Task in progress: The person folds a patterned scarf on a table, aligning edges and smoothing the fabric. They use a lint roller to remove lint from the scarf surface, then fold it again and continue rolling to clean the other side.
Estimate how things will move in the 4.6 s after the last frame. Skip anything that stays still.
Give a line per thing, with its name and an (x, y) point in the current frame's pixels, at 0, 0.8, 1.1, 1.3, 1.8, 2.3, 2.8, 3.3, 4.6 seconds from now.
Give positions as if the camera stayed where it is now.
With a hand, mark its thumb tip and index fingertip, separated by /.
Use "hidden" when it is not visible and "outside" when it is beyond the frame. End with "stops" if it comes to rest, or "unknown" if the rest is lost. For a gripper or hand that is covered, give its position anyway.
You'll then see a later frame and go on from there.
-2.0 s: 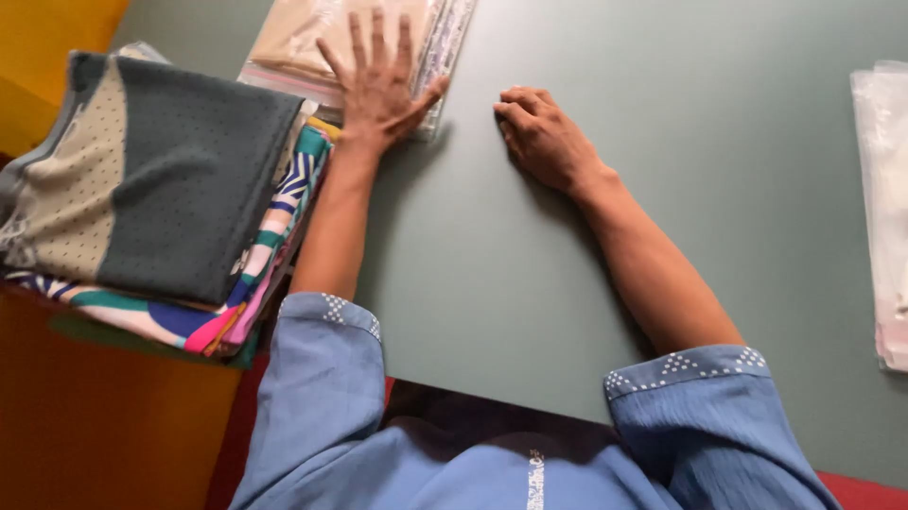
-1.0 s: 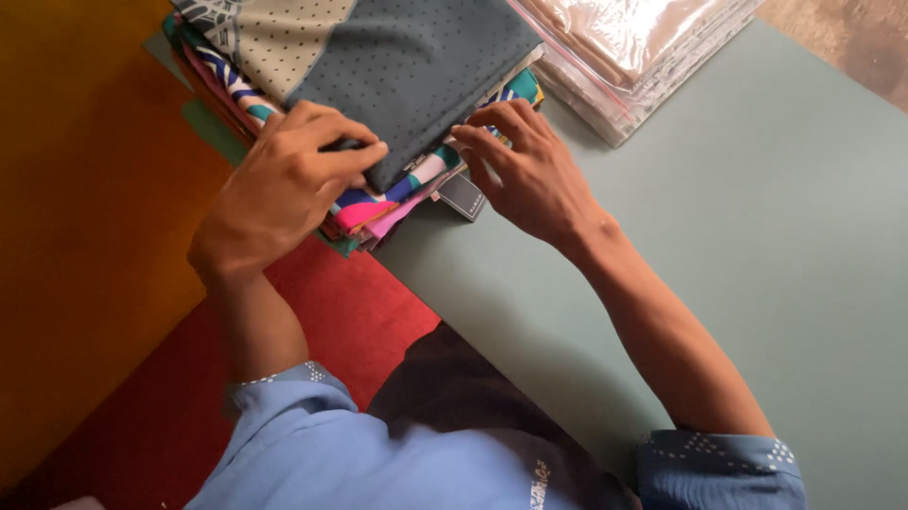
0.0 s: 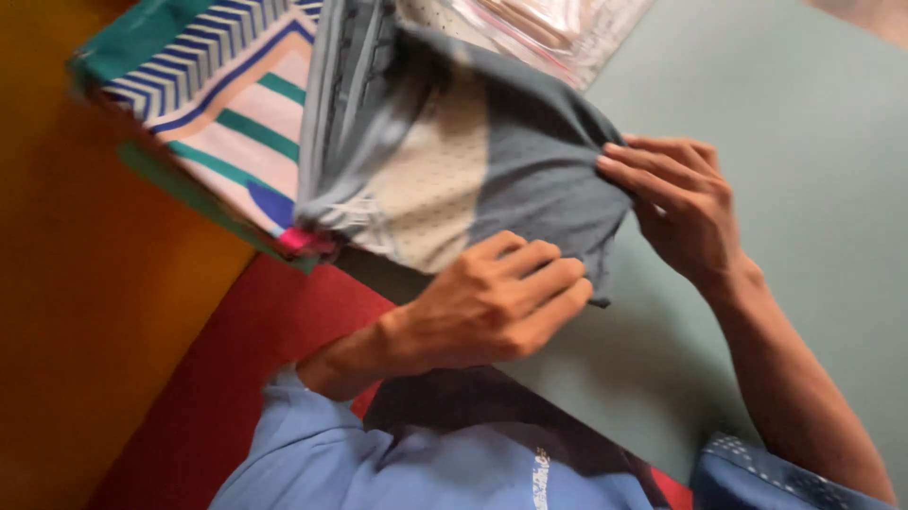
gray-blue and cream dotted scarf: (461, 163) (622, 258) (766, 298) (762, 298) (721, 337) (728, 327) (721, 329) (707, 327) (701, 332)
left hand: (576, 283)/(575, 290) (712, 391)/(732, 386) (648, 397)/(692, 353) (679, 338)/(680, 346) (711, 331)/(730, 294) (676, 311)/(674, 297) (631, 324)/(617, 309) (625, 276)/(622, 265) (674, 224)/(667, 195)
right hand: (626, 172)/(599, 168) (722, 277)/(683, 252) (896, 337)/outside outside (835, 306)/(854, 263) (849, 362)/(834, 351) (783, 325)/(775, 310) (783, 308)/(783, 277) (815, 253)/(817, 245)

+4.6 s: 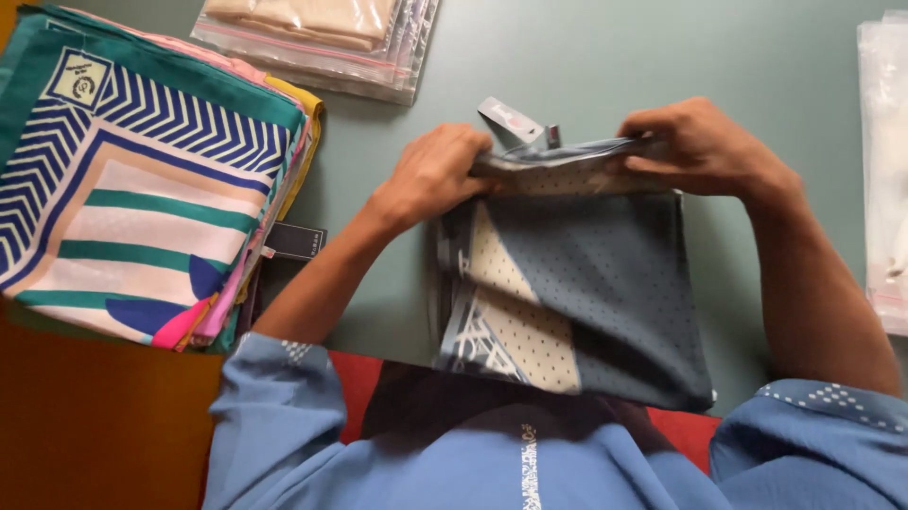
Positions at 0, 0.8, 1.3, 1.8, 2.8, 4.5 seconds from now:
gray-blue and cream dotted scarf: (575, 276) (585, 225) (573, 238) (585, 210) (599, 191) (582, 192)
left hand: (497, 186)/(478, 161) (541, 186)/(526, 179) (515, 420)/(526, 407) (498, 385)/(493, 378) (495, 375)/(483, 350) (517, 181)/(514, 123)
right hand: (627, 164)/(629, 155) (677, 142)/(689, 129) (597, 240)/(583, 205) (600, 179)/(586, 132) (649, 351)/(632, 308) (715, 8)/outside

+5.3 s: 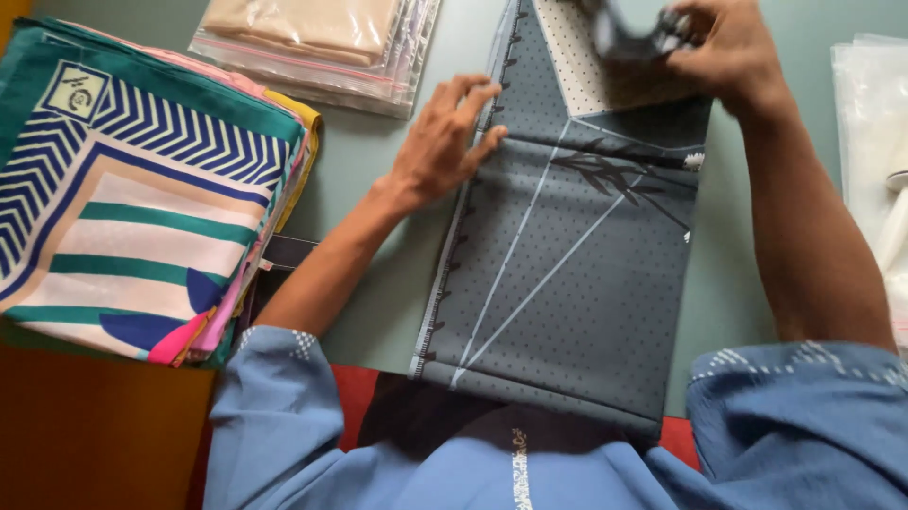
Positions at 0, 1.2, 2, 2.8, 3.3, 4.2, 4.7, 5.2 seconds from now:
gray-blue and cream dotted scarf: (575, 213) (573, 266) (572, 261) (569, 262) (569, 261) (559, 262) (549, 265) (606, 34)
left hand: (504, 132)/(497, 85) (611, 229)/(593, 108) (531, 147)/(550, 151) (511, 180)/(522, 146) (489, 164)/(512, 150) (496, 152)/(498, 95) (483, 125)/(479, 108) unknown
right hand: (671, 60)/(672, 39) (679, 162)/(687, 141) (703, 167)/(703, 157) (677, 204)/(676, 184) (677, 209)/(673, 192) (673, 175)/(675, 169) (688, 158)/(672, 154) (712, 75)/(704, 54)

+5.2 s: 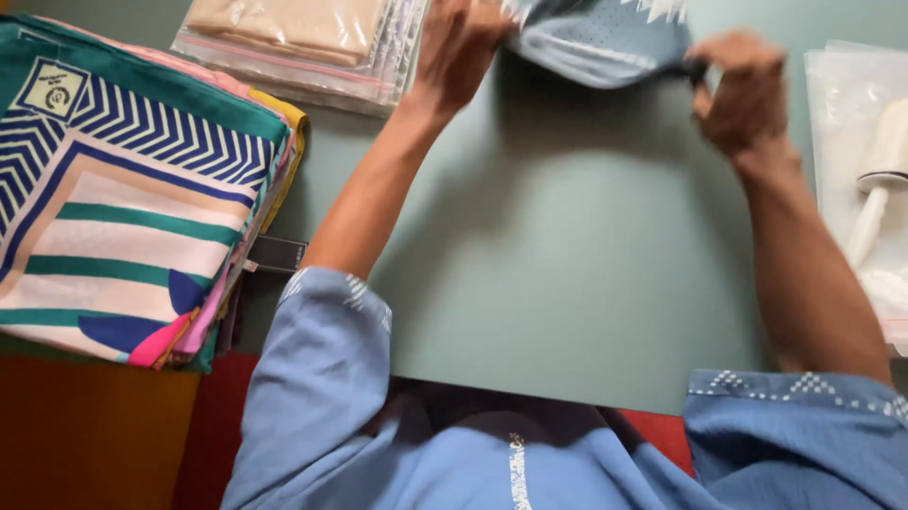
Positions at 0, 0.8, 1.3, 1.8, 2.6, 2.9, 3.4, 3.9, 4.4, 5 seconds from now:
gray-blue and cream dotted scarf: (596, 35) (582, 137) (587, 173) stops
white lint roller: (884, 177) (884, 177) (884, 177) (894, 180) (537, 156) (673, 140) (536, 186) (698, 155) (640, 187) (539, 222)
right hand: (699, 77)/(692, 56) (667, 288)/(655, 273) (680, 358)/(668, 342) (855, 211)/(890, 215) (551, 232)/(553, 197) (657, 215)/(667, 197) (559, 264)/(551, 221) (667, 244)/(690, 204) (631, 274)/(641, 233) (549, 313)/(545, 267)

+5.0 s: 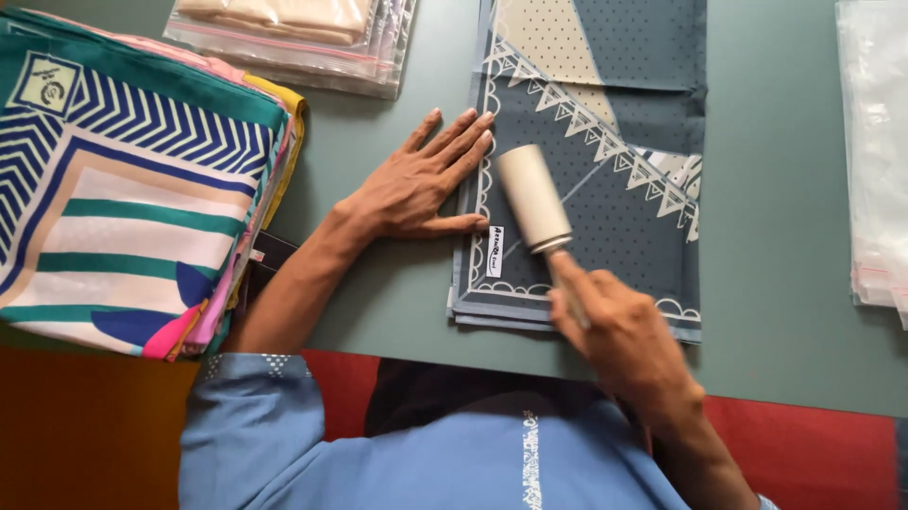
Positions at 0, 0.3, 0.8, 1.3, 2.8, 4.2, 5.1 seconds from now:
white lint roller: (539, 210) (707, 191) (553, 236) (604, 223) (555, 123) (516, 232) (672, 109)
left hand: (488, 229)/(496, 136) (482, 227)/(490, 131) (488, 257)/(501, 148) (481, 273)/(491, 149) (439, 87)/(465, 54) (483, 104)/(484, 58) (493, 124)/(496, 70)
right hand: (553, 300)/(547, 254) (679, 273)/(695, 239) (568, 333)/(570, 286) (603, 329)/(613, 288) (630, 168)/(611, 139) (598, 233)/(555, 222) (666, 181)/(672, 156)

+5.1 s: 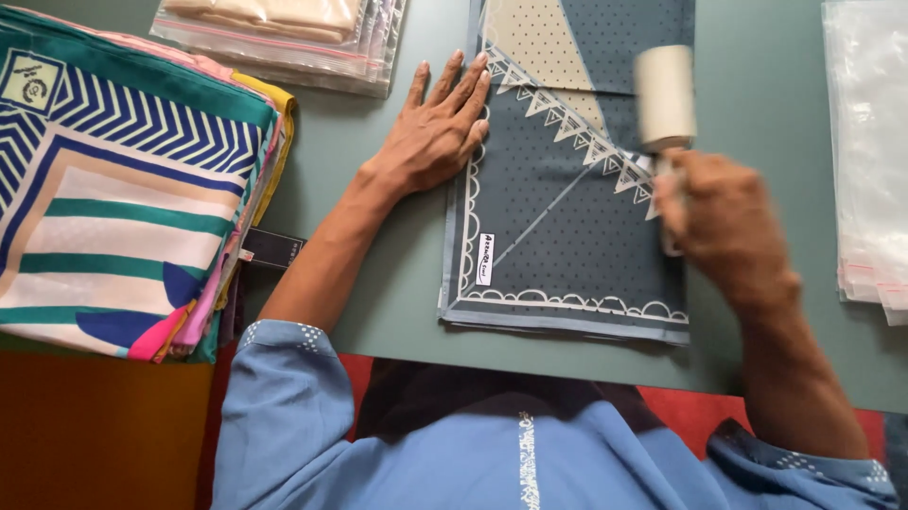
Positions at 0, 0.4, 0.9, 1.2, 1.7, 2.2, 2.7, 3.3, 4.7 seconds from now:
white lint roller: (665, 111) (545, 149) (692, 127) (527, 196) (616, 196) (694, 224) (558, 282) (590, 298) (610, 84)
left hand: (486, 125)/(489, 70) (485, 160)/(485, 97) (484, 189)/(482, 117) (489, 222)/(484, 135) (479, 242)/(478, 143) (474, 261)/(479, 156) (460, 297)/(479, 166) (463, 297)/(485, 164) (567, 348)/(620, 272)
right hand: (659, 181)/(664, 156) (569, 225)/(565, 194) (673, 219)/(687, 186) (554, 277)/(539, 235) (618, 289)/(626, 267) (671, 305)/(689, 270) (577, 372)/(573, 328) (607, 394)/(609, 355) (668, 133)/(658, 111)

